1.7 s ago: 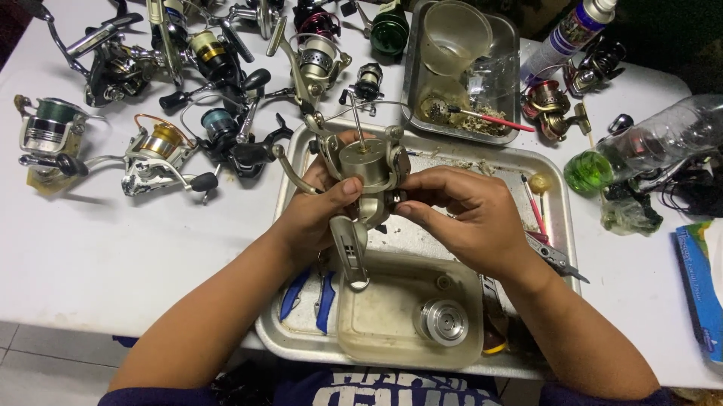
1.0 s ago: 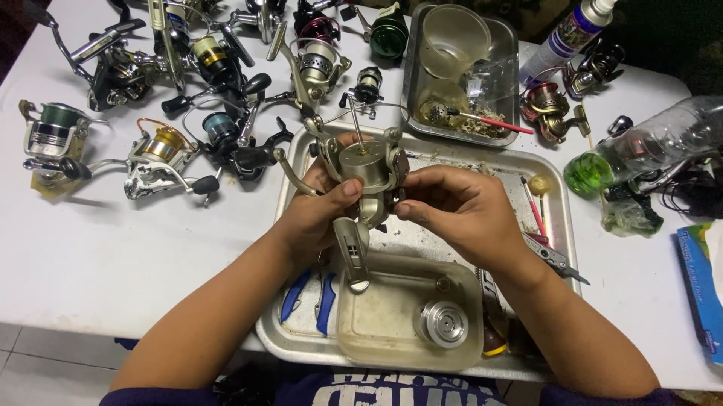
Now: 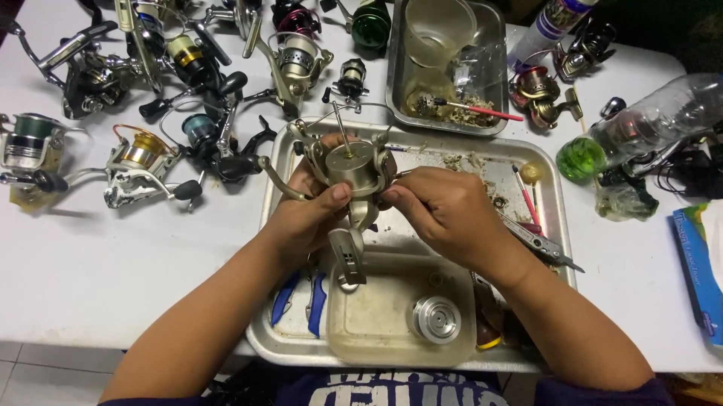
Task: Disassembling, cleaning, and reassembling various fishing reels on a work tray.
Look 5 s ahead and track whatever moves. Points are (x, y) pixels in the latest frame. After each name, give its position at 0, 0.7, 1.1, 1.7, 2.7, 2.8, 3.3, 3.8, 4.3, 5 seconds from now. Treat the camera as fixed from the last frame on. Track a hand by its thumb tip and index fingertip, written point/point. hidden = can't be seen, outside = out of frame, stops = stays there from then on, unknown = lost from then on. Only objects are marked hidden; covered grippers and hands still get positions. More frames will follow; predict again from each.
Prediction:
champagne silver spinning reel: (354, 184) (347, 181) (348, 165) (349, 166) (354, 167) (354, 166) (355, 161) (357, 161) (358, 172) (356, 178)
small dark reel side cap: (385, 198) (382, 191) (376, 182) (378, 183) (382, 183) (379, 182) (381, 180) (381, 178) (381, 188) (381, 194)
left hand: (350, 184)/(352, 133) (340, 174)/(346, 133) (346, 165)/(353, 144) (347, 163)/(350, 144) (348, 165)/(353, 143) (348, 165)/(355, 143) (349, 163)/(351, 150) (349, 158)/(350, 142) (350, 168)/(354, 146) (350, 169)/(354, 146)
right hand: (390, 184)/(386, 198) (389, 188)/(383, 180) (384, 177)/(381, 184) (382, 187)/(380, 187) (400, 172)/(397, 197) (387, 189)/(386, 183) (410, 153)/(390, 184) (401, 155)/(389, 217) (409, 154)/(385, 210) (403, 165)/(387, 234)

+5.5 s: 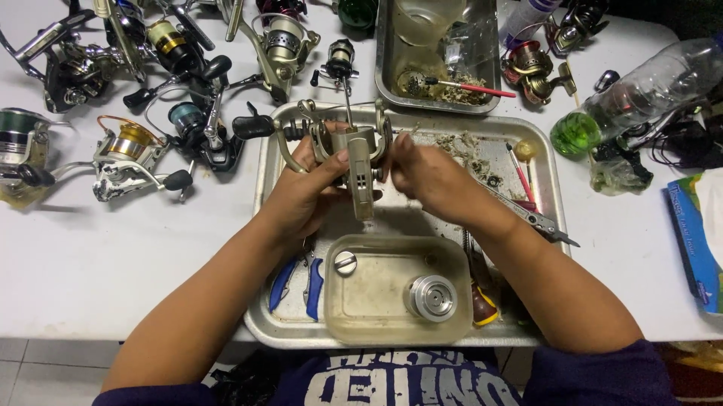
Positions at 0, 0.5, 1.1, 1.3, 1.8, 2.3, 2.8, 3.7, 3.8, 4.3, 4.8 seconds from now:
left hand: (349, 152)/(350, 129) (344, 151)/(347, 127) (345, 151)/(347, 128) (349, 154)/(351, 127) (344, 151)/(347, 128) (341, 157)/(344, 129) (342, 157)/(343, 128) (345, 152)/(341, 122) (344, 152)/(340, 122) (349, 153)/(339, 122) (361, 168)/(341, 125)
right hand: (405, 134)/(394, 201) (406, 129)/(392, 192) (385, 154)/(388, 225) (401, 127)/(398, 178) (381, 152)/(387, 213) (375, 168)/(383, 174) (385, 159)/(383, 189) (382, 157)/(385, 175) (377, 160)/(379, 174) (374, 166)/(375, 166) (378, 168)/(363, 163)

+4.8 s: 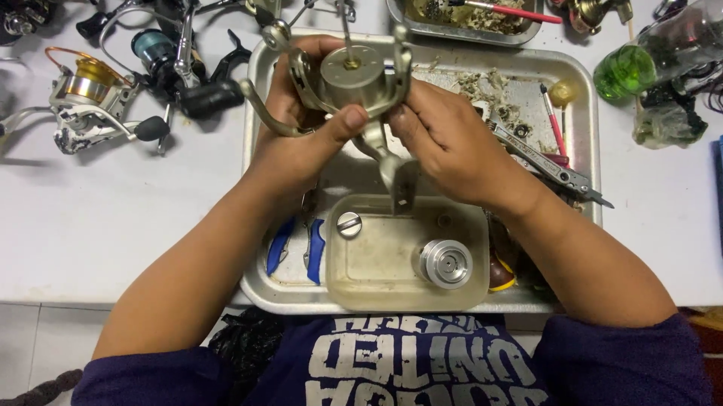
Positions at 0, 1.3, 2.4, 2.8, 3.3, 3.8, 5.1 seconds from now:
champagne silver spinning reel: (356, 96) (346, 95) (317, 69) (334, 80) (358, 98) (391, 144) (394, 147)
small round spool washer gear: (444, 220) (444, 220) (440, 203) (439, 196) (472, 149) (521, 87) (439, 78)
left hand: (367, 113)/(341, 54) (349, 130)/(322, 41) (308, 73)/(295, 23) (332, 93)/(317, 39) (359, 102)/(352, 59) (401, 176)/(403, 124) (403, 176)/(405, 110)
right hand: (388, 113)/(369, 107) (389, 113)/(365, 105) (443, 222)/(436, 212) (451, 209)/(435, 190) (478, 167)/(462, 131) (532, 102)/(508, 67) (442, 106)/(439, 59)

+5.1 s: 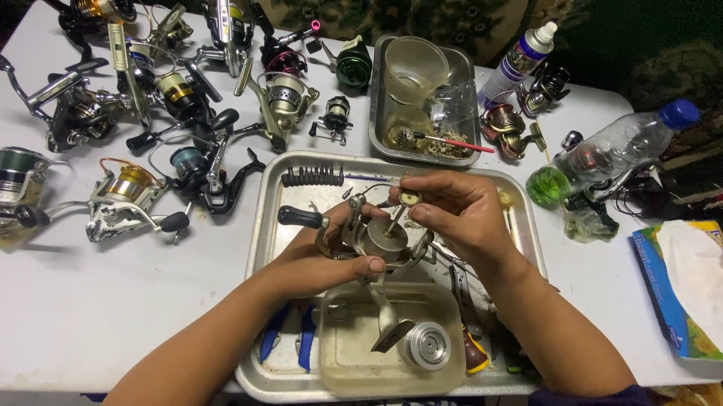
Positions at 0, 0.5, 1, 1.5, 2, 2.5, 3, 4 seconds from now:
champagne silver spinning reel: (378, 244) (379, 244) (368, 226) (360, 220) (360, 217) (361, 220) stops
small round spool washer gear: (409, 197) (409, 194) (407, 182) (409, 170) (415, 167) (415, 169) (410, 179) (412, 180)
left hand: (386, 266)/(386, 216) (384, 266)/(383, 217) (385, 245)/(374, 208) (380, 242)/(367, 204) (376, 234)/(361, 200) (374, 228)/(365, 200) (364, 217)/(367, 214) (366, 224)/(367, 206)
right hand: (413, 216)/(409, 185) (414, 214)/(415, 197) (420, 197)/(416, 187) (426, 175)/(418, 163) (429, 177)/(421, 162) (425, 183)/(421, 162) (417, 194)/(419, 174) (420, 192)/(422, 177)

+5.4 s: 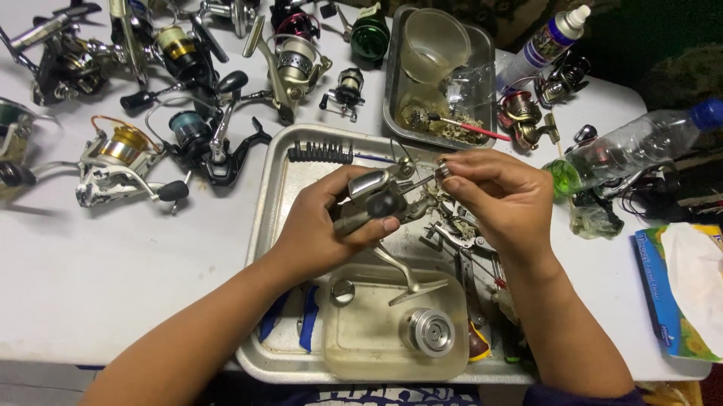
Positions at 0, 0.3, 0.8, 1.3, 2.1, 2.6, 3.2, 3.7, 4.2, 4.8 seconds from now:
champagne silver spinning reel: (375, 201) (386, 201) (391, 210) (391, 212) (387, 209) stops
small round spool washer gear: (442, 173) (449, 186) (456, 204) (455, 208) (454, 199) (451, 194) (455, 201) (453, 201) (451, 203) (444, 197)
left hand: (394, 224)/(384, 186) (397, 235)/(392, 180) (390, 238)/(391, 189) (390, 240)/(389, 187) (391, 231)/(383, 186) (393, 227)/(386, 181) (396, 231)/(392, 186) (395, 224)/(394, 186) stops
right hand: (446, 183)/(453, 169) (447, 200)/(457, 180) (453, 215)/(461, 209) (454, 217)/(461, 214) (455, 213)/(459, 213) (462, 210)/(457, 203) (461, 207)/(459, 200) (457, 208)/(456, 199) (455, 213)/(455, 205) (450, 208)/(448, 202)

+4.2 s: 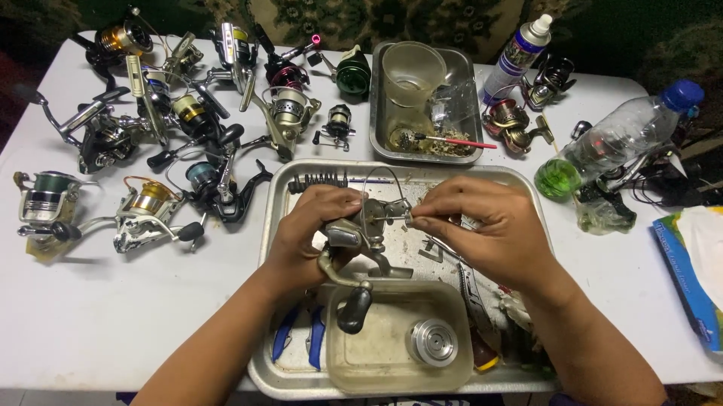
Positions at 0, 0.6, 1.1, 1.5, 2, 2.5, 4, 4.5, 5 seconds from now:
champagne silver spinning reel: (359, 227) (358, 223) (359, 224) (356, 224) (359, 224) (346, 218) (331, 211) (340, 212) (333, 212)
small round spool washer gear: (410, 213) (404, 208) (406, 211) (403, 210) (408, 214) (393, 201) (362, 201) (368, 202) (358, 198)
left hand: (367, 240)/(360, 209) (366, 239)/(358, 206) (368, 240)/(362, 205) (366, 239)/(358, 202) (369, 241)/(365, 204) (357, 236)/(347, 196) (345, 236)/(332, 186) (343, 236)/(334, 187) (333, 236)/(333, 188)
right hand: (416, 222)/(413, 215) (413, 218)/(408, 213) (412, 217)/(406, 216) (406, 216)/(403, 214) (417, 218)/(416, 219) (398, 205)/(398, 206) (371, 208)/(370, 202) (378, 224)/(365, 198) (366, 218)/(357, 190)

